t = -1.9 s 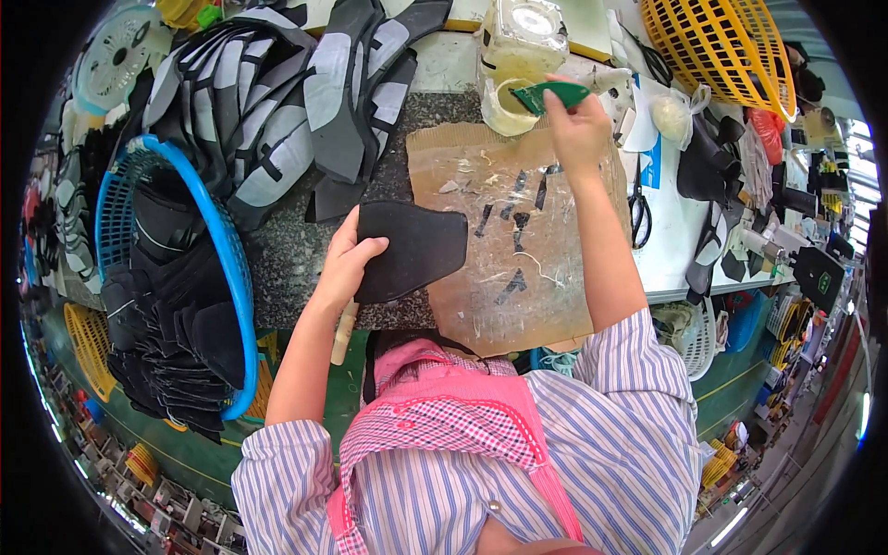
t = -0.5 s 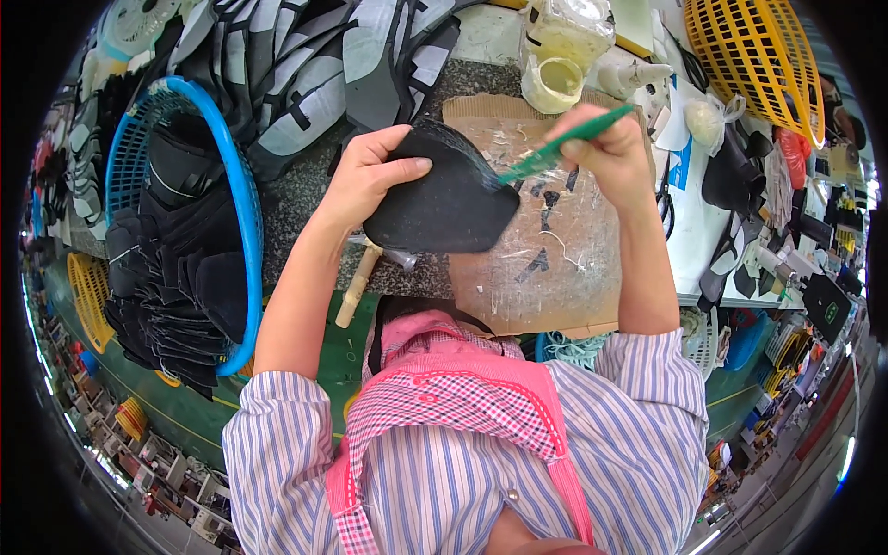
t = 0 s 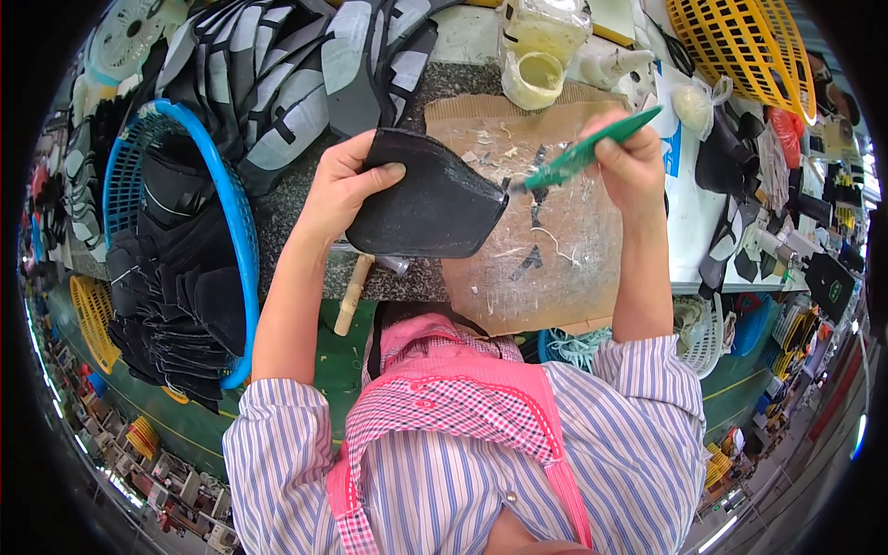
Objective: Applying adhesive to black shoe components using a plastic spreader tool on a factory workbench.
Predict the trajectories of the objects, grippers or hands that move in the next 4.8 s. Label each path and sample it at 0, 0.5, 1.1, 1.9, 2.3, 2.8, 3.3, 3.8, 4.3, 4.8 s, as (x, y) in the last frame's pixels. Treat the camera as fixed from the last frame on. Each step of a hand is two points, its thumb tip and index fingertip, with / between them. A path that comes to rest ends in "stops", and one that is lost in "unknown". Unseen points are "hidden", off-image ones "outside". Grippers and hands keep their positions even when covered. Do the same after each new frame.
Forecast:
green plastic glue spreader: (586, 150) (577, 64) (518, 129) (499, 202) (573, 73) (576, 71) (561, 63) stops
black shoe piece: (423, 198) (423, 149) (396, 155) (390, 124) (327, 126) (94, 338) (204, 338) (200, 333) (193, 345) (193, 345)
stack of black shoe pieces: (178, 187) (178, 187) (178, 187) (178, 187) (178, 187) (178, 187) (178, 187) (194, 166) (201, 171) (198, 174)
left hand: (403, 172)/(415, 150) (393, 174)/(406, 148) (394, 200)/(412, 177) (370, 172)/(384, 141) (293, 183)/(293, 154) (76, 364)/(69, 354) (158, 308)/(148, 299) (161, 307)/(151, 299) (229, 334)/(211, 322) (289, 333)/(283, 314)
right hand: (583, 141)/(576, 135) (579, 67)/(582, 71) (540, 106)/(534, 104) (513, 156)/(503, 149) (580, 75)/(579, 81) (587, 62)/(591, 53) (210, 207)/(176, 184) (178, 163)/(210, 124) (189, 173)/(206, 117) (194, 178)/(202, 129)

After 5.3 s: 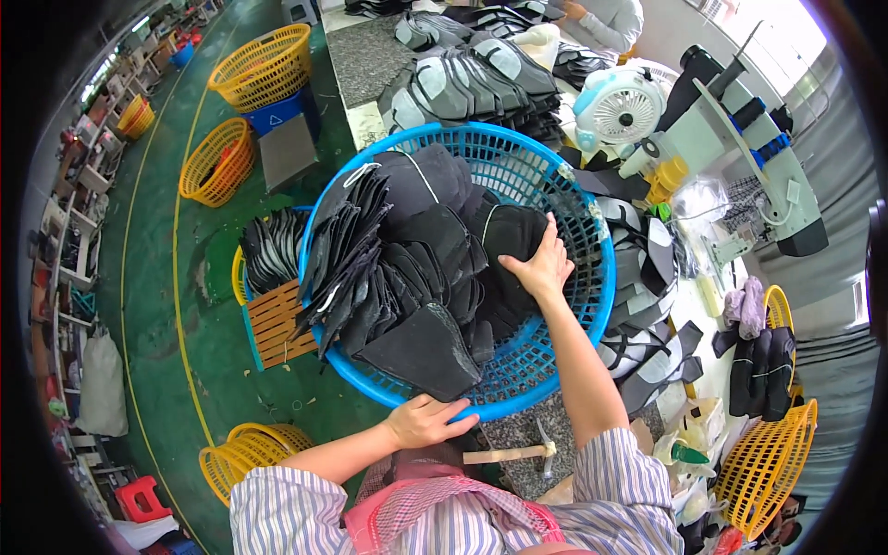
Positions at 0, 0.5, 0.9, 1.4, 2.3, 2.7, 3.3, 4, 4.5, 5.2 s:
stack of black shoe pieces: (511, 250) (525, 259) (665, 323) (644, 473) (628, 488) (653, 478) (629, 491) (609, 488) (618, 447) (630, 451)
white rubber band: (487, 228) (508, 241) (668, 324) (646, 484) (621, 476) (658, 483) (637, 458) (612, 429) hidden hidden
left hand: (457, 424)/(476, 419) (453, 422)/(475, 416) (473, 428)/(498, 401) (521, 397)/(546, 369) (621, 484)/(629, 427) (626, 490)/(645, 483) (652, 432)/(642, 434) (583, 445)/(588, 423) (597, 437)/(594, 420) (590, 470)/(620, 449)
right hand: (510, 262)/(560, 223) (527, 266)/(574, 234) (666, 367)/(712, 325) (648, 501)/(658, 468) (609, 520)/(624, 488) (632, 499)/(623, 470) (619, 519)/(636, 491) (606, 519)/(598, 487) (589, 474)/(608, 458) (679, 453)/(682, 452)

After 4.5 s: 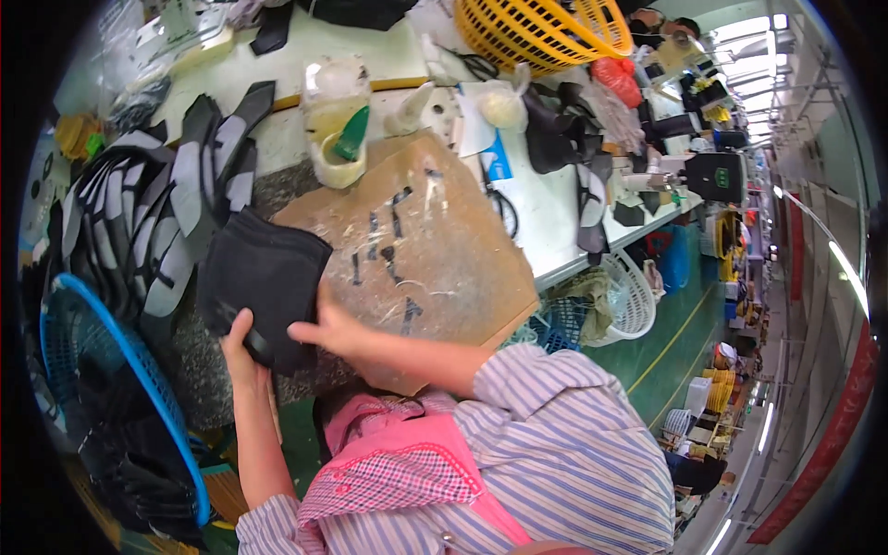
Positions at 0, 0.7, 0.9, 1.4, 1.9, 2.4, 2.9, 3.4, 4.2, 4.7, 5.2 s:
green plastic glue spreader: (352, 133) (353, 147) (383, 145) (304, 217) (357, 249) (399, 123) (308, 232) (363, 175) (303, 184) (356, 256) (391, 142)
black shoe piece: hidden (262, 271) (262, 271) (262, 271) (262, 271) (259, 266) (275, 280) (275, 276) (186, 318) stops
left hand: (247, 315)/(246, 293) (297, 322)/(265, 285) (306, 319)/(296, 293) (305, 321)/(295, 297) (282, 300)/(279, 291) (212, 258)/(209, 248) (270, 273)/(256, 259) (246, 292)/(236, 276) (313, 318)/(306, 293) (302, 308)/(297, 297) (194, 263)/(199, 250)
right hand: (297, 331)/(307, 271) (356, 143)/(360, 136) (399, 133)/(399, 134) (310, 212)/(310, 208) (360, 240)/(359, 236) (392, 127)/(395, 129) (305, 221)/(303, 216) (364, 180)/(364, 179) (307, 188)/(306, 185) (357, 238)/(355, 234) (395, 130)/(395, 134)

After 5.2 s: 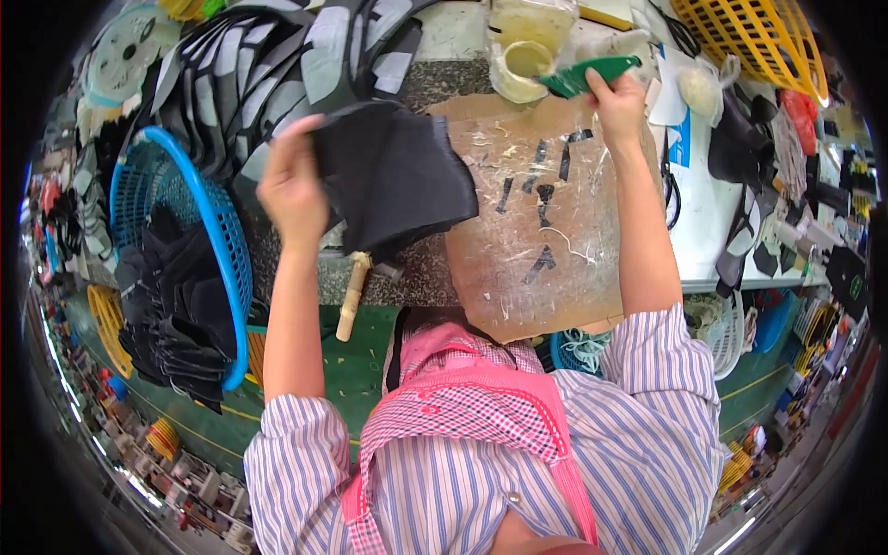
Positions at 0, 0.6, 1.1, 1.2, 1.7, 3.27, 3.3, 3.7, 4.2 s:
green plastic glue spreader: (586, 76) (520, 106) (514, 120) (478, 107) (558, 61) (546, 98) (524, 105) (490, 168) (435, 85)
black shoe piece: (393, 173) (397, 177) (410, 173) (413, 171) (338, 151) (279, 199) stops
black shoe piece: hidden hidden hidden hidden (405, 185) (390, 179) (387, 178) (256, 169) (391, 170)
left hand: (312, 138)/(321, 125) (357, 130)/(379, 134) (391, 160)/(395, 141) (390, 160)/(396, 140) (302, 185)/(291, 168) (336, 135)/(346, 126) (342, 140)/(352, 131) (291, 139)/(312, 118) (373, 158)/(373, 141)
right hand: (591, 65)/(589, 70) (531, 98)/(529, 95) (504, 118)/(500, 110) (492, 123)/(488, 116) (565, 62)/(569, 66) (562, 89)/(558, 90) (541, 95)/(536, 95) (488, 151)/(476, 151) (445, 90)/(439, 85)

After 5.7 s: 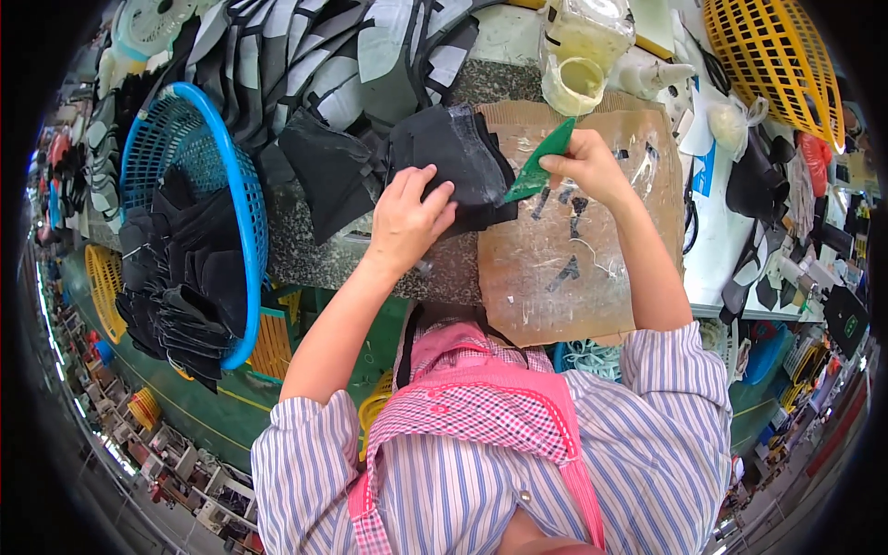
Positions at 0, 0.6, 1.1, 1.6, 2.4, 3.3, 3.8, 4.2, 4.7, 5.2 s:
green plastic glue spreader: (541, 161) (624, 75) (592, 131) (554, 153) (545, 98) (630, 95) (511, 78) (481, 86) (553, 73) (489, 81)
black shoe piece: (447, 158) (418, 151) (449, 154) (391, 131) (338, 83) (320, 155) stops
left hand: (450, 204)/(450, 182) (382, 126)/(393, 114) (463, 216)/(469, 181) (332, 103)/(342, 104) (324, 118)/(327, 95) (388, 136)/(400, 140) (390, 135)/(403, 142) (392, 130)/(409, 140) (465, 218)/(449, 178) (384, 133)/(390, 147)
right hand: (541, 147)/(539, 145) (622, 84)/(623, 80) (621, 116)/(606, 111) (563, 139)/(548, 139) (546, 103)/(541, 99) (635, 89)/(630, 90) (495, 89)/(500, 80) (489, 90)/(482, 80) (549, 82)/(547, 75) (492, 87)/(491, 79)

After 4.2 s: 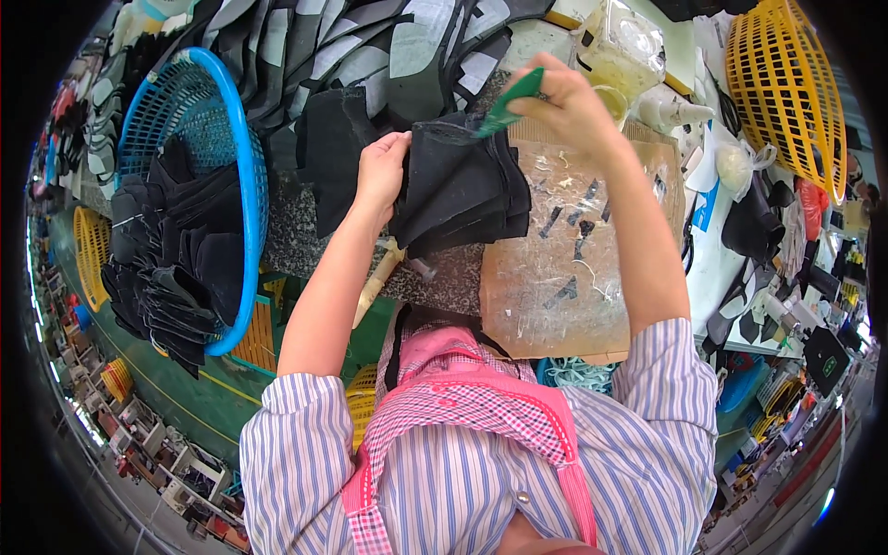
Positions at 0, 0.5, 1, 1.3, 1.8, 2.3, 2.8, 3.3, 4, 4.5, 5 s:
green plastic glue spreader: (509, 103) (580, 100) (515, 98) (538, 98) (532, 169) (661, 129) (517, 143) (537, 175) (643, 137) (519, 113) (652, 131)
black shoe piece: (448, 169) (466, 164) (452, 164) (396, 121) (451, 168) (335, 149) (335, 149) (335, 149) hidden hidden hidden
black shoe piece: hidden hidden hidden (462, 172) (462, 172) (462, 172) (462, 172) (462, 172) (451, 179) (461, 173) (416, 113)
left hand: (410, 133)/(425, 144) (473, 229)/(463, 188) (402, 134)/(405, 149) (344, 119)/(351, 117) (429, 127)/(421, 128) (360, 187)/(356, 161) (464, 215)/(469, 192) (470, 207)/(471, 193) (372, 114)/(379, 107) (439, 157)/(440, 138) (360, 136)/(359, 106)
right hand: (516, 108)/(511, 97) (575, 108)/(574, 101) (518, 104)/(516, 96) (545, 96)/(546, 89) (541, 168)/(539, 159) (661, 122)/(654, 121) (517, 148)/(520, 137) (538, 167)/(538, 154) (653, 134)/(647, 133) (524, 115)/(519, 111) (648, 132)/(645, 134)

